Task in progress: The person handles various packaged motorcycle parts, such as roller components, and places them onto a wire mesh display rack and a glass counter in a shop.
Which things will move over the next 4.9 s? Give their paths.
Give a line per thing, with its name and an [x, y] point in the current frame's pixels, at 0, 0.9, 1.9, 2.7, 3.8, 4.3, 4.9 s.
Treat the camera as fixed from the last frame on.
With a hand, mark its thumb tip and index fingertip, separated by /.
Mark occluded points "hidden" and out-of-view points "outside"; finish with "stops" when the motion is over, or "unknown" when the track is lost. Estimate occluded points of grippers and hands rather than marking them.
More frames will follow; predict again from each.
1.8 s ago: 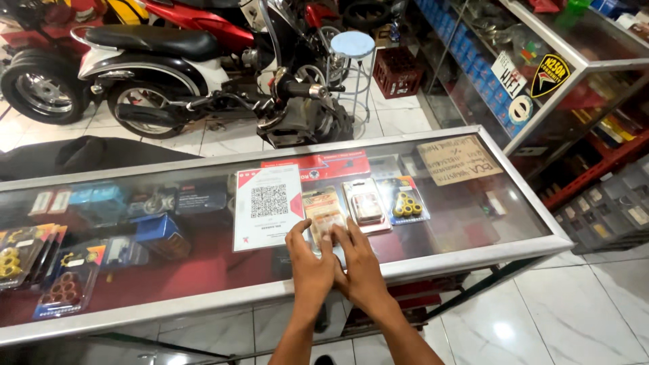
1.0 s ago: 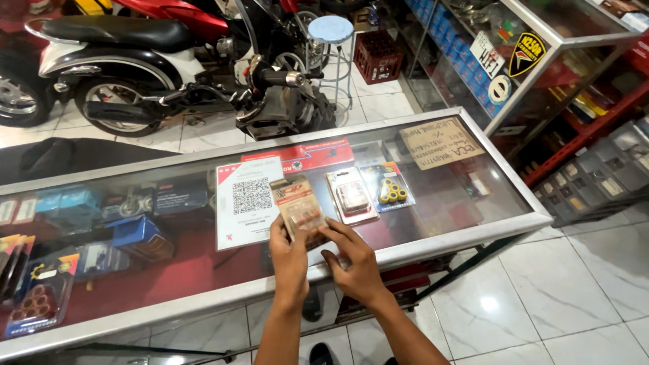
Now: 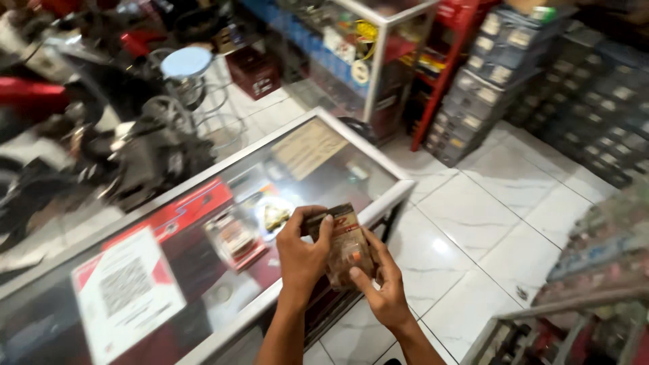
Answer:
beige blister pack of orange rollers: [343, 246] [492, 270] [582, 258] outside outside outside outside
left hand: [329, 217]/[324, 211] [492, 237]/[487, 237] [606, 245]/[603, 246] outside outside outside unknown
right hand: [354, 270]/[363, 230] [517, 277]/[524, 271] [613, 255]/[607, 256] outside outside outside unknown

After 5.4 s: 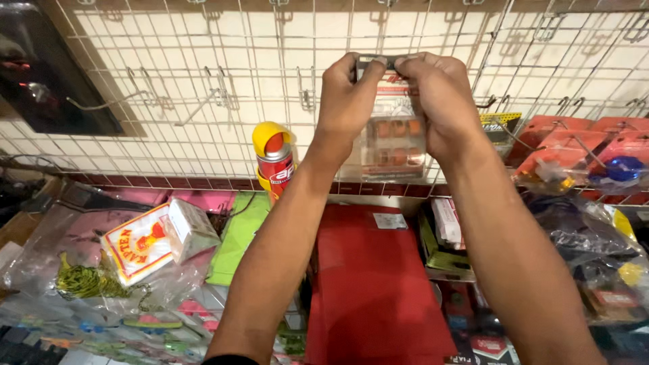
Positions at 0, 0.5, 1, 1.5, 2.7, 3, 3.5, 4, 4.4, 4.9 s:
beige blister pack of orange rollers: [392, 120] [391, 125] [389, 145] [373, 141] [375, 120] [374, 121] [377, 121] [381, 127] stops
left hand: [380, 61]/[383, 74] [383, 65]/[383, 76] [376, 95]/[383, 95] [373, 101]/[373, 95] [372, 103]/[375, 91] [372, 111]/[374, 91] [370, 120]/[369, 100] [373, 171]/[373, 145] [371, 265]/[363, 234] [357, 357]/[341, 328]
right hand: [403, 63]/[401, 74] [402, 69]/[389, 74] [395, 99]/[386, 107] [383, 102]/[383, 105] [379, 98]/[383, 106] [380, 114]/[380, 101] [379, 134]/[385, 108] [384, 180]/[383, 150] [384, 270]/[376, 237] [369, 353]/[349, 320]

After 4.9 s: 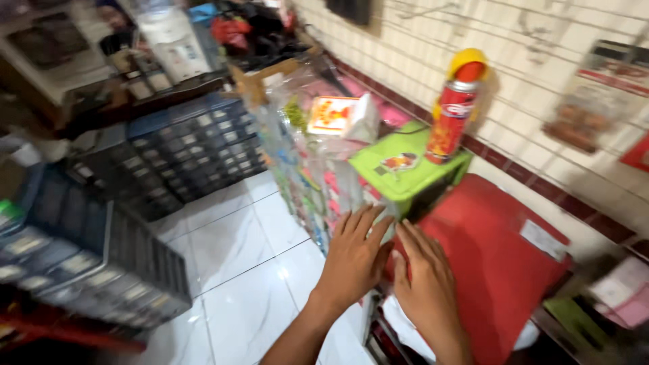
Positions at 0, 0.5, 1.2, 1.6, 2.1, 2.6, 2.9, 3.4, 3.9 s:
left hand: [388, 248]/[390, 217] outside/[261, 364] outside outside outside unknown
right hand: [398, 254]/[402, 224] outside/[279, 352] outside outside outside unknown

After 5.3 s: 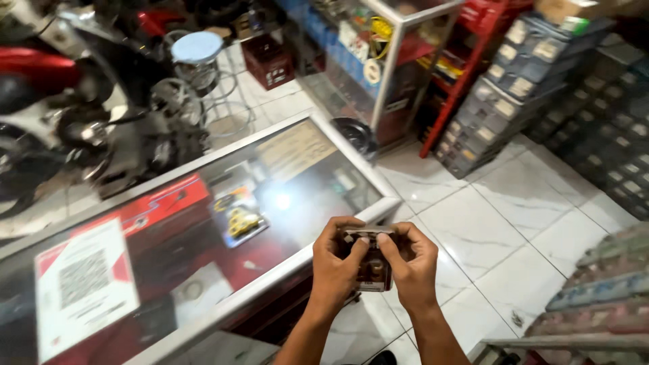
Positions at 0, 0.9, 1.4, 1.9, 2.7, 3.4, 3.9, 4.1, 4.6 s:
black checkered TDR roller pack: [369, 258] [501, 296] [559, 281] [595, 264] outside outside outside outside outside
left hand: [366, 238]/[362, 225] [547, 272]/[549, 259] [609, 255]/[607, 256] outside/[644, 236] outside outside outside outside outside
right hand: [381, 236]/[381, 236] [550, 278]/[561, 267] [617, 263]/[637, 259] outside outside outside outside outside outside

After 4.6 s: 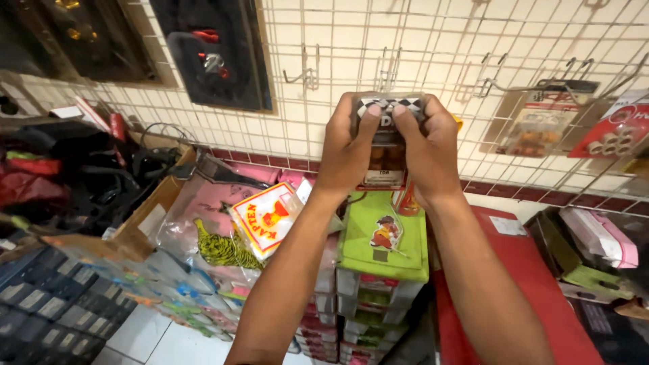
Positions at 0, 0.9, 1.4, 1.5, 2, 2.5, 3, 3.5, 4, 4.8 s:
black checkered TDR roller pack: [386, 140] [372, 105] [393, 98] [391, 95] [388, 98] [384, 103] [379, 106] stops
left hand: [376, 108]/[379, 106] [368, 79]/[365, 70] [381, 89]/[389, 70] [383, 86]/[390, 69] [389, 92]/[391, 72] [385, 94]/[391, 71] [388, 140]/[384, 89] [385, 139]/[389, 99] [388, 144]/[391, 100] [456, 190]/[471, 179]
right hand: [398, 107]/[395, 107] [384, 121]/[393, 80] [386, 102]/[386, 84] [388, 105]/[387, 86] [388, 105]/[388, 87] [525, 138]/[529, 118] [519, 153]/[523, 111] [511, 157]/[522, 118] [561, 160]/[575, 129] [601, 151]/[615, 123]

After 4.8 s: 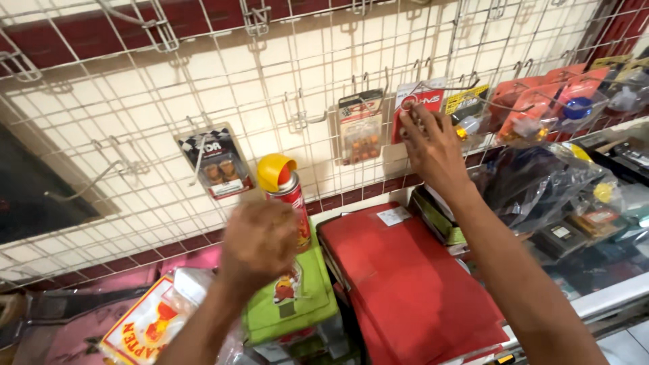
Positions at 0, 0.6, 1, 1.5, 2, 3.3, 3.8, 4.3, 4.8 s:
left hand: [293, 225]/[296, 213] [375, 152]/[381, 129] [391, 159]/[404, 126] [439, 146]/[447, 117] [446, 143]/[455, 118] [482, 136]/[499, 113] [474, 136]/[488, 114] [478, 137]/[489, 111] [478, 139]/[493, 110]
right hand: [407, 138]/[402, 114] [420, 141]/[408, 117] [433, 147]/[417, 117] [477, 151]/[464, 111] [474, 132]/[471, 103] [546, 126]/[556, 100] [527, 110]/[517, 100] [528, 111]/[520, 99] [561, 127]/[565, 105]

